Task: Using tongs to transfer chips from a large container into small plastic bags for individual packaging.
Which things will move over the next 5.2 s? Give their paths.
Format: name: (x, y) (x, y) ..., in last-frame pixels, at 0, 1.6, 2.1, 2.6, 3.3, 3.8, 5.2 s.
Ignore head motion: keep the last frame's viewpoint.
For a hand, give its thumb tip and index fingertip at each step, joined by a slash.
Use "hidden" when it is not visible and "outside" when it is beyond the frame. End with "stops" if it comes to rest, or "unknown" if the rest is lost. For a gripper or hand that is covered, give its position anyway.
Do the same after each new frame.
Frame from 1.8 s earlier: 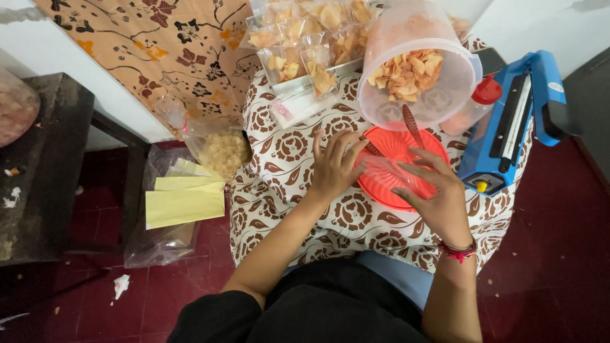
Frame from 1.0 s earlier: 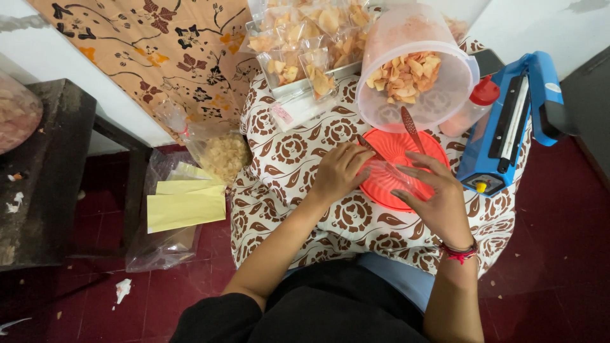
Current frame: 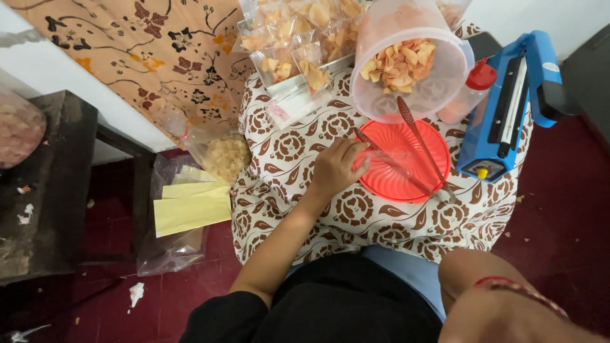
small clear plastic bag: (383, 160) (388, 160) (386, 159) (386, 157) (384, 159) (369, 148) (347, 136)
metal tongs: (417, 163) (417, 163) (417, 163) (417, 163) (417, 163) (417, 163) (432, 87)
left hand: (369, 157)/(365, 146) (370, 155)/(369, 147) (372, 154)/(369, 146) (371, 156)/(367, 148) (370, 157)/(366, 147) (359, 148)/(355, 140) (353, 149)/(346, 134)

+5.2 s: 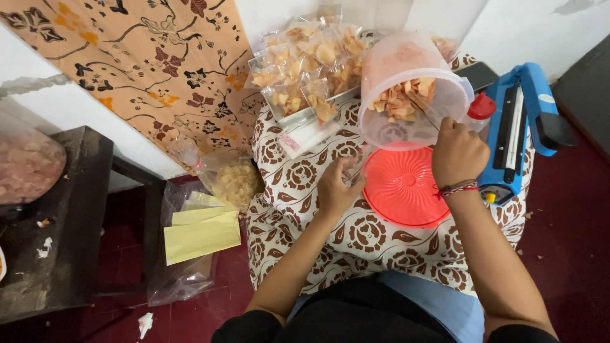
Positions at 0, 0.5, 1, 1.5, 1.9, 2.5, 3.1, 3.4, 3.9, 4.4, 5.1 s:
metal tongs: (435, 119) (445, 138) (478, 139) (463, 141) (463, 141) (455, 138) (432, 131) (440, 133) (441, 146) (466, 149) (454, 148)
left hand: (362, 178)/(355, 164) (365, 175)/(356, 165) (371, 173)/(361, 160) (374, 174)/(361, 162) (376, 175)/(362, 161) (372, 169)/(360, 156) (370, 165)/(357, 153) (370, 166)/(357, 155) (368, 166)/(356, 155) (373, 171)/(358, 156) (374, 173)/(360, 157)
right hand: (450, 135)/(450, 137) (467, 149)/(475, 172) (507, 138)/(509, 142) (484, 128)/(484, 136) (474, 135)/(490, 138) (473, 155)/(496, 156) (456, 147)/(453, 157) (470, 148)/(470, 167) (474, 155)/(476, 171) (500, 171)/(505, 155) (492, 166)/(496, 154)

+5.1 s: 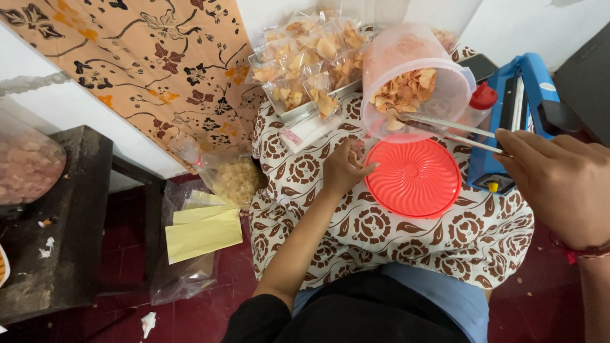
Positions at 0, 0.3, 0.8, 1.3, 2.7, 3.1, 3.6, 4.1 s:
metal tongs: (459, 132) (456, 135) (451, 135) (476, 114) (463, 132) (485, 128) (481, 132) (473, 127)
right hand: (497, 151)/(501, 138) (489, 154)/(493, 136) (487, 155)/(492, 134) (497, 148)/(512, 124) (487, 147)/(494, 134) (523, 151)/(529, 133) (533, 140)/(519, 126) (524, 134)/(504, 116)

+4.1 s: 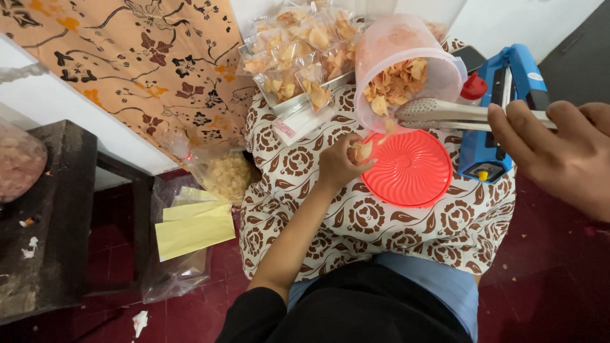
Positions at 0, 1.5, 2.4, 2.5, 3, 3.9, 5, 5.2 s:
small clear plastic bag: (362, 150) (354, 139) stops
metal tongs: (467, 116) (415, 112) (426, 111) (433, 110) (447, 121) (421, 109) (419, 102) (435, 102)
left hand: (375, 161)/(360, 142) (370, 150)/(351, 138) (370, 150)/(353, 137) (371, 151)/(353, 137) (372, 153)/(354, 140) (368, 148)/(349, 135) stops
right hand: (516, 123)/(497, 105) (444, 116)/(441, 134) (435, 118)/(457, 129) (452, 120)/(466, 117) (478, 139)/(481, 120) (431, 120)/(448, 126) (442, 109)/(448, 119) (456, 116)/(463, 105)

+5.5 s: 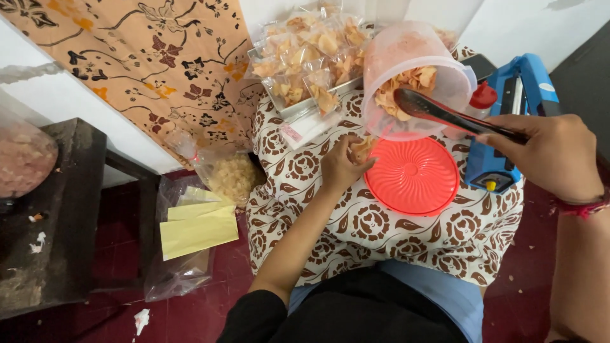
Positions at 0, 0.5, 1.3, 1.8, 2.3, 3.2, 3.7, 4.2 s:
metal tongs: (456, 117) (458, 111) (431, 112) (457, 126) (450, 124) (449, 125) (462, 129) (458, 124)
right hand: (487, 136)/(491, 118) (483, 132)/(494, 110) (449, 125)/(454, 123) (486, 145)/(496, 126) (480, 143)/(491, 122) (481, 142)/(486, 120) (497, 146)/(495, 127) (493, 140)/(494, 122)

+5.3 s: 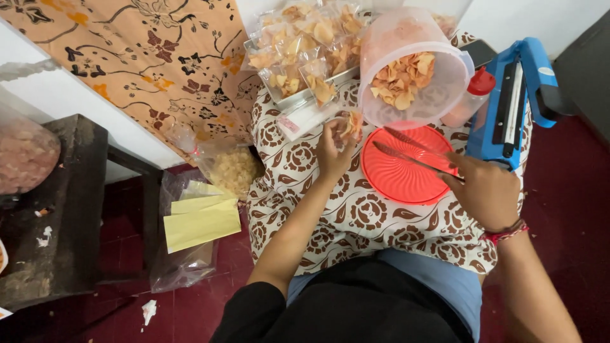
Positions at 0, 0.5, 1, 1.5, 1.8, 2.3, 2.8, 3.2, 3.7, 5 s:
metal tongs: (426, 155) (426, 154) (419, 145) (434, 146) (423, 143) (430, 148) (452, 117) (437, 113) (427, 153) (424, 161)
left hand: (355, 134)/(347, 124) (358, 134)/(355, 127) (356, 134)/(353, 128) (359, 136)/(356, 128) (359, 135)/(356, 129) (360, 136)/(356, 129) (365, 141)/(362, 133) (366, 143)/(360, 132) (355, 136)/(355, 132) (359, 142)/(348, 139)
right hand: (440, 174)/(449, 154) (445, 164)/(447, 152) (441, 154)/(442, 140) (460, 154)/(460, 141) (449, 152)/(447, 135) (455, 156)/(455, 140) (480, 136)/(482, 114) (466, 131)/(469, 107) (432, 176)/(450, 155) (479, 287)/(425, 284)

